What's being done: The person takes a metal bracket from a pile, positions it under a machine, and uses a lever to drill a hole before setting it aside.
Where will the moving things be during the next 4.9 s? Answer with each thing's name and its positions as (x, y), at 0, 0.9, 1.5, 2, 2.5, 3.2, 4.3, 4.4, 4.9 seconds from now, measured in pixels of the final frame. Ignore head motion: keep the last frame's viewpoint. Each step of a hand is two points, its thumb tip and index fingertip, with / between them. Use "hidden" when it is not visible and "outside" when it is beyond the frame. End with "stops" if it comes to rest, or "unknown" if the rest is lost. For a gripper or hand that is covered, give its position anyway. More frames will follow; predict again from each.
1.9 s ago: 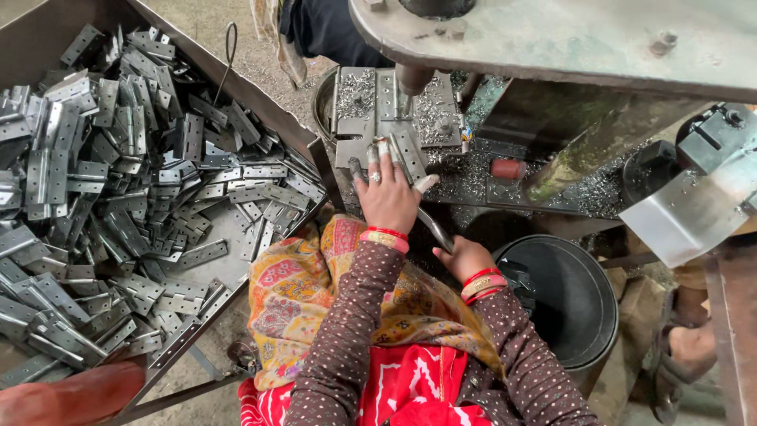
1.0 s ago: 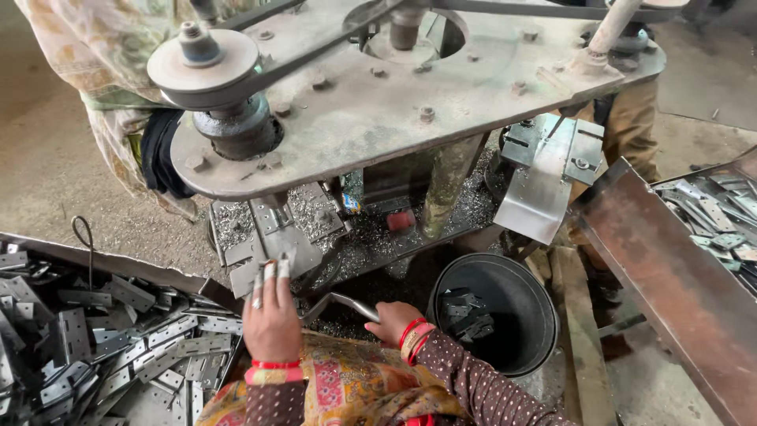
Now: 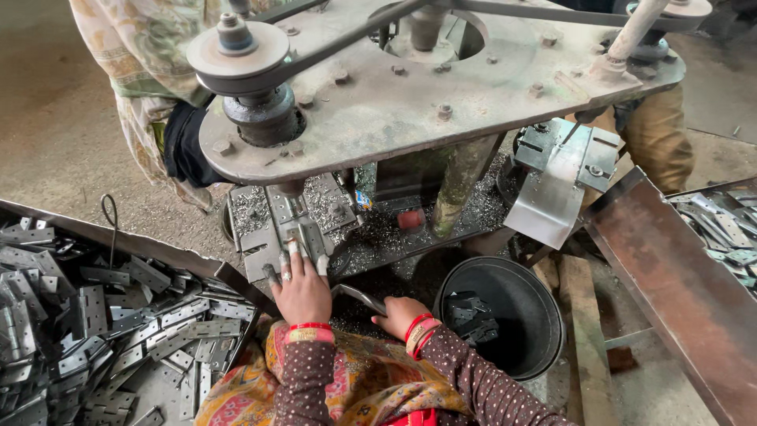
bent metal lever handle: (360, 296) (364, 290) (371, 288) (375, 296) (376, 298) (379, 296) (374, 284) stops
perforated metal hinge bracket: (300, 240) (297, 224) (299, 220) (293, 217) (293, 204) (291, 201) (311, 225) (326, 250) (293, 228)
perforated metal hinge bracket: (285, 204) (285, 204) (285, 204) (269, 191) (269, 180) hidden hidden hidden hidden
left hand: (316, 271)/(300, 256) (310, 255)/(298, 241) (302, 243)/(295, 230) (303, 241)/(299, 234) (305, 231)/(303, 227) (300, 225)/(300, 220) (322, 261)/(317, 252) (329, 275)/(320, 258) (316, 242)/(307, 235)
right hand: (374, 321)/(391, 314) (375, 312)/(394, 305) (380, 310)/(400, 303) (381, 316)/(396, 308) (384, 314)/(398, 308) (385, 317)/(400, 312) (382, 306)/(403, 296) stops

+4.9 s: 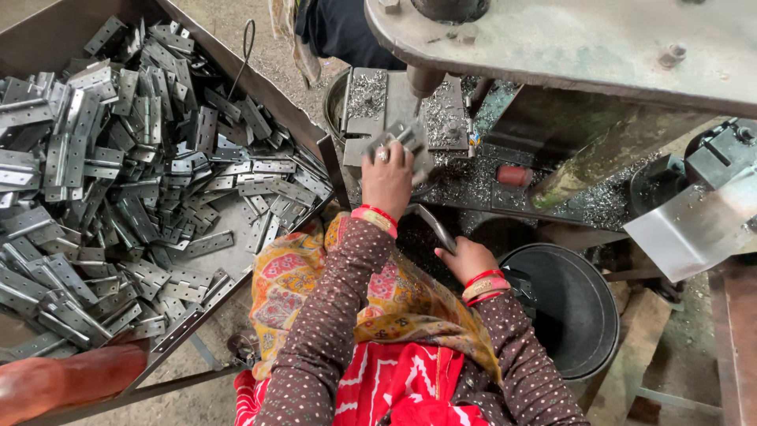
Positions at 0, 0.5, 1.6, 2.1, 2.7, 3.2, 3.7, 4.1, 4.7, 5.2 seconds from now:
bent metal lever handle: (435, 226) (435, 231) (436, 233) (438, 233) (435, 239) (434, 243) (434, 239) (440, 227) (440, 240) (459, 220)
perforated metal hinge bracket: (394, 140) (404, 143) (401, 133) (401, 130) (400, 119) (398, 109) (396, 99) (397, 101) (403, 101) (403, 101)
left hand: (410, 162)/(404, 152) (404, 173)/(398, 154) (398, 156)/(395, 150) (399, 154)/(396, 151) (396, 149)/(394, 143) (397, 145)/(396, 143) (398, 138)/(398, 134) (400, 143)/(400, 145) (368, 181)/(368, 168) (137, 265)/(83, 270)
right hand: (437, 252)/(457, 254) (437, 255)/(458, 256) (436, 257)/(455, 261) (440, 257)/(459, 258) (434, 259)/(451, 262) (433, 263)/(448, 266) (434, 259)/(450, 261) (442, 252)/(460, 250) (430, 262)/(451, 268) (457, 248)/(480, 254)

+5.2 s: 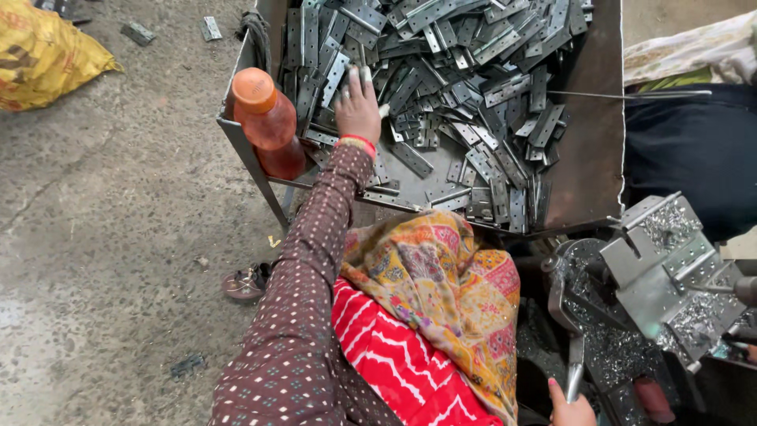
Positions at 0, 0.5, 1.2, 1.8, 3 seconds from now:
bent metal lever handle: (575, 364) (573, 369) (555, 357) (551, 354) (538, 351)
perforated metal hinge bracket: (336, 80) (355, 87) (659, 294) (673, 291) (675, 286)
left hand: (382, 108)/(363, 71) (361, 98)/(361, 91) (622, 315)/(655, 307) (638, 300)/(638, 288) (653, 297)/(639, 286)
right hand: (546, 376)/(555, 401) (545, 378)/(551, 400) (537, 369)/(542, 385) (534, 367)/(540, 385) (523, 363)/(528, 380)

